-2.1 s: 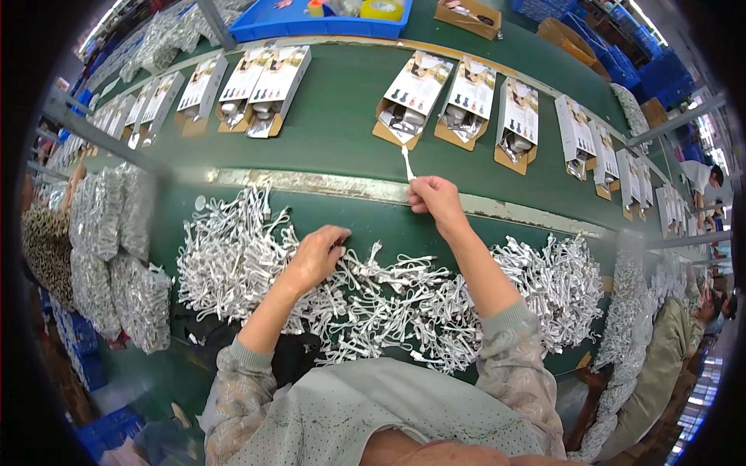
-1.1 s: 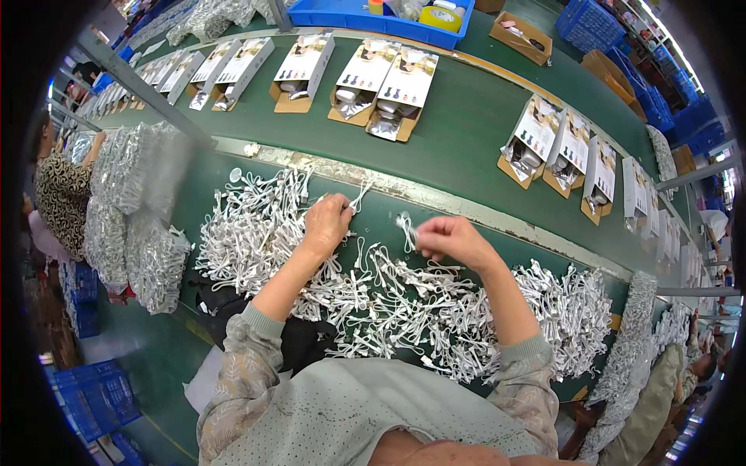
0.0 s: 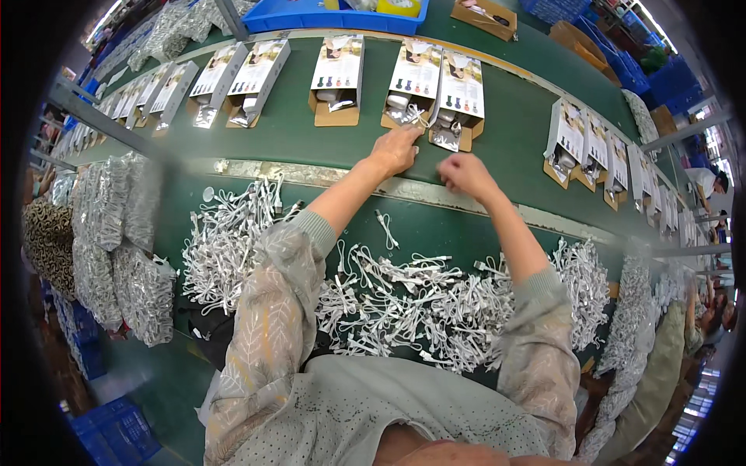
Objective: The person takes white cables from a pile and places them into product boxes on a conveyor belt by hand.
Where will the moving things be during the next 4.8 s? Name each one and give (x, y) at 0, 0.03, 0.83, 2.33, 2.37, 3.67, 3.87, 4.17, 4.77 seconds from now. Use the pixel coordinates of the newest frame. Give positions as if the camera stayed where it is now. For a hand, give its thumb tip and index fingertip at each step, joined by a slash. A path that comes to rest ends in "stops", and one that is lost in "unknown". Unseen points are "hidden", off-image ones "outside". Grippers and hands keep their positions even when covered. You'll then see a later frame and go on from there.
white bundled cable: (386, 230) (386, 230) (418, 126) hidden hidden hidden hidden hidden hidden
white bundled cable: hidden hidden hidden hidden hidden (370, 210) (361, 218) (365, 155) (421, 98)
white bundled cable: hidden hidden hidden hidden hidden (419, 240) (426, 165) (434, 124) hidden
left hand: (410, 146)/(416, 129) (412, 147)/(419, 127) (341, 181)/(336, 180) (378, 266)/(374, 252) (379, 269)/(375, 255) (357, 215)/(356, 209) (348, 223)/(348, 218) (355, 159)/(352, 155) (415, 100)/(422, 90)
right hand: (442, 158)/(440, 167) (440, 181)/(440, 182) (418, 141)/(416, 144) (442, 222)/(444, 225) (444, 216)/(445, 218) (433, 247)/(437, 239) (435, 181)/(436, 188) (431, 127)/(428, 128) (420, 269)/(413, 256)

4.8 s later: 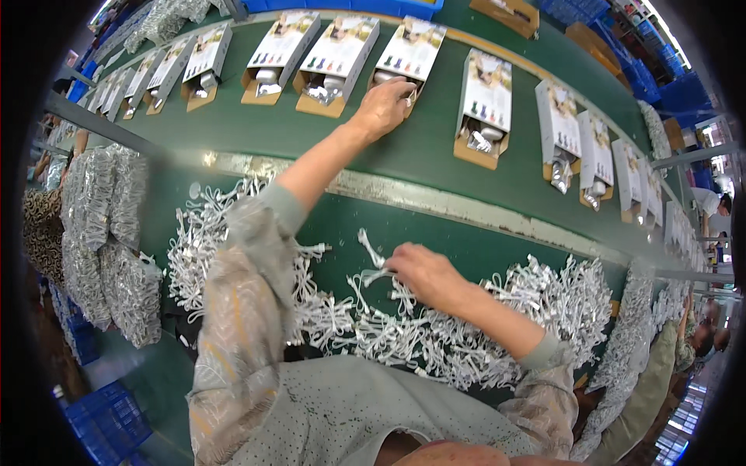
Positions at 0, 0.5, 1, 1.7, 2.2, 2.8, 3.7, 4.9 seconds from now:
white bundled cable: (375, 276) (403, 229) (410, 122) hidden hidden hidden hidden hidden
white bundled cable: (369, 247) (368, 247) (327, 129) hidden hidden hidden hidden hidden
white bundled cable: hidden hidden hidden hidden (401, 214) (397, 108) hidden hidden
white bundled cable: hidden hidden hidden hidden (333, 209) (312, 168) hidden hidden
white bundled cable: hidden hidden hidden hidden (384, 245) (384, 245) (370, 209) hidden
left hand: (404, 97)/(412, 87) (342, 246)/(350, 234) (319, 144)/(313, 150) (378, 296)/(404, 260) (320, 221)/(313, 230) (302, 185)/(297, 197) (352, 205)/(355, 197) (313, 240)/(310, 235)
right hand: (400, 279)/(393, 266) (427, 225)/(425, 213) (411, 138)/(410, 140) (412, 312)/(423, 289) (416, 205)/(414, 207) (400, 113)/(399, 112) (394, 182)/(400, 186) unknown

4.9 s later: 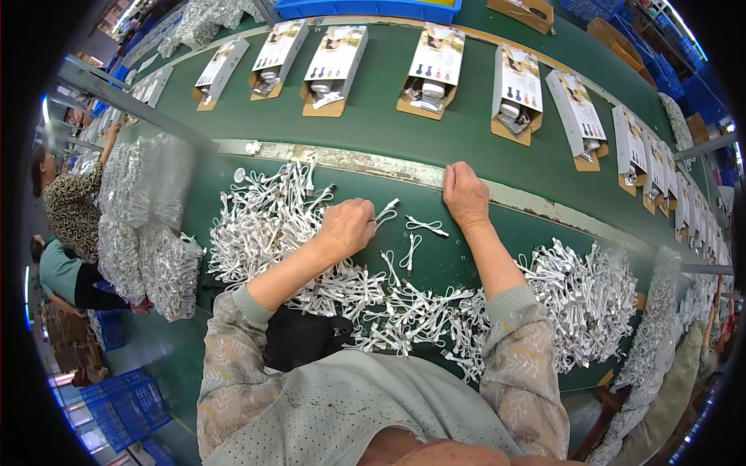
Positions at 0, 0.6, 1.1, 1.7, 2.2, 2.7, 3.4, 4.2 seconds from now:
white bundled cable: (386, 212) (389, 96) hidden hidden hidden hidden hidden hidden
white bundled cable: (427, 226) (427, 226) (434, 224) (398, 80) hidden hidden hidden hidden
white bundled cable: (410, 252) (410, 252) (410, 252) (410, 252) (410, 252) (360, 107) hidden hidden
bunch of white cables: hidden hidden hidden hidden hidden hidden (316, 230) (329, 237)
left hand: (369, 223)/(366, 218) (381, 98)/(375, 98) (411, 228)/(409, 221) (388, 93)/(381, 94) (412, 236)/(435, 233) (350, 122)/(344, 124) (330, 234)/(315, 201) (315, 212)/(319, 206)

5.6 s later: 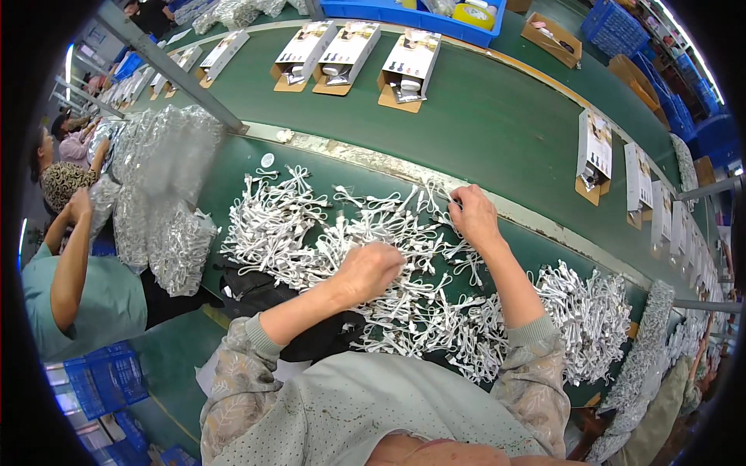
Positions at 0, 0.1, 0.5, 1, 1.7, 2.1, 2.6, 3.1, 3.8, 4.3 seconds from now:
white bundled cable: (443, 193) (452, 188) (445, 123) hidden hidden hidden hidden hidden hidden hidden
white bundled cable: hidden (409, 196) (414, 194) (411, 96) hidden hidden hidden hidden hidden hidden
white bundled cable: hidden hidden hidden hidden (427, 184) (424, 100) hidden hidden hidden hidden
white bundled cable: hidden hidden hidden hidden hidden hidden (455, 226) (423, 204) (397, 82) hidden
left hand: (395, 269)/(399, 265) (400, 223)/(399, 218) (406, 202)/(401, 200) (405, 104)/(401, 108) (412, 183)/(411, 181) (416, 108)/(412, 108) (436, 244)/(443, 225) (425, 207)/(419, 202) (397, 88)/(394, 81) (419, 239)/(418, 228)
right hand: (452, 204)/(456, 197) (459, 197)/(462, 191) (441, 120)/(440, 123) (475, 163)/(477, 161) (473, 187)/(476, 187) stops

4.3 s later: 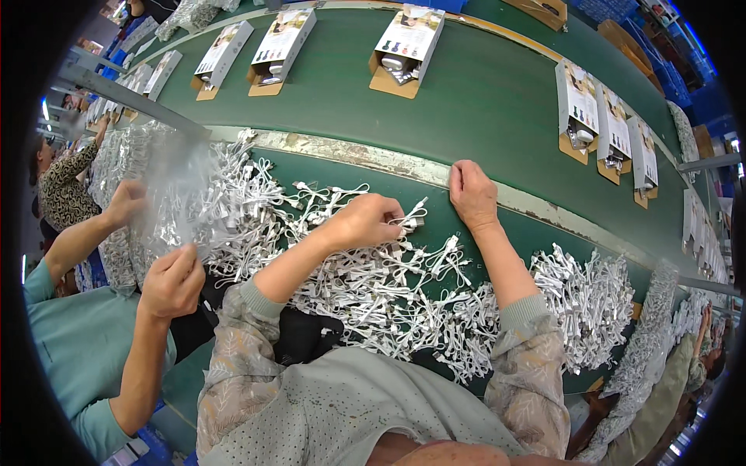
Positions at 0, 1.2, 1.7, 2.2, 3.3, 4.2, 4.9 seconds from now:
white bundled cable: (410, 218) (395, 139) hidden hidden hidden hidden hidden
white bundled cable: hidden hidden (394, 186) (346, 86) hidden hidden hidden
left hand: (397, 231)/(395, 218) (390, 137)/(386, 128) (388, 184)/(383, 186) (343, 95)/(340, 95) (270, 115)/(267, 117) (321, 193)/(321, 164) (338, 185)/(331, 203)

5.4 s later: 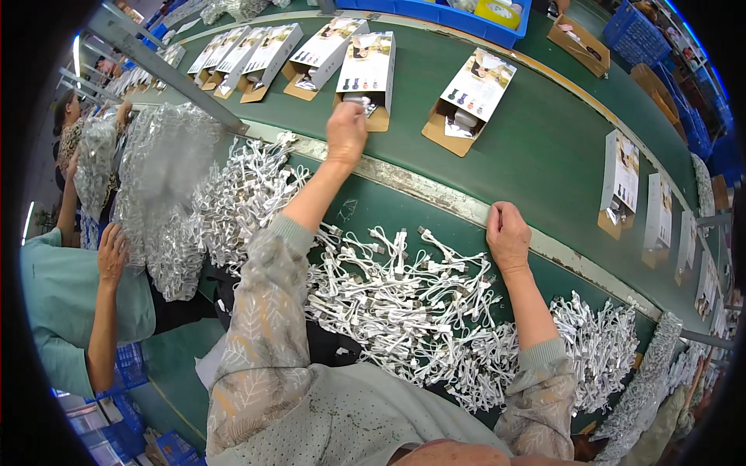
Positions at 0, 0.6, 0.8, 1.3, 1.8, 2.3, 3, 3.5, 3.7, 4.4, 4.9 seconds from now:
white bundled cable: (366, 106) (464, 135) (464, 135) (464, 135) (464, 135) (464, 135) (464, 135) hidden hidden hidden hidden
white bundled cable: hidden (439, 234) (401, 201) (403, 94) hidden hidden hidden hidden hidden hidden hidden
white bundled cable: hidden hidden hidden hidden (460, 256) (410, 108) hidden hidden hidden hidden hidden
white bundled cable: hidden hidden hidden hidden hidden hidden (430, 255) (434, 127) (454, 122) hidden hidden
white bundled cable: hidden hidden hidden hidden hidden hidden hidden (470, 254) (479, 249) (481, 157) hidden
white bundled cable: hidden hidden hidden hidden hidden hidden hidden hidden hidden (423, 170) (462, 121)
left hand: (360, 113)/(359, 109) (421, 239)/(420, 232) (398, 203)/(391, 201) (402, 93)/(396, 88) (444, 261)/(442, 251) (402, 122)/(396, 121) (405, 262)/(417, 249) (432, 139)/(422, 131) (454, 122)/(447, 115) (410, 179)/(407, 177) (458, 130)/(454, 134)
right hand: (496, 210)/(497, 209) (496, 207)/(497, 205) (498, 208)/(500, 208) (496, 210)/(498, 209) (491, 205)/(494, 206) (488, 205)/(491, 206) (460, 280)/(456, 268) (473, 267)/(480, 264) (479, 259)/(482, 259) (481, 157)/(475, 160) (532, 130)/(528, 131)

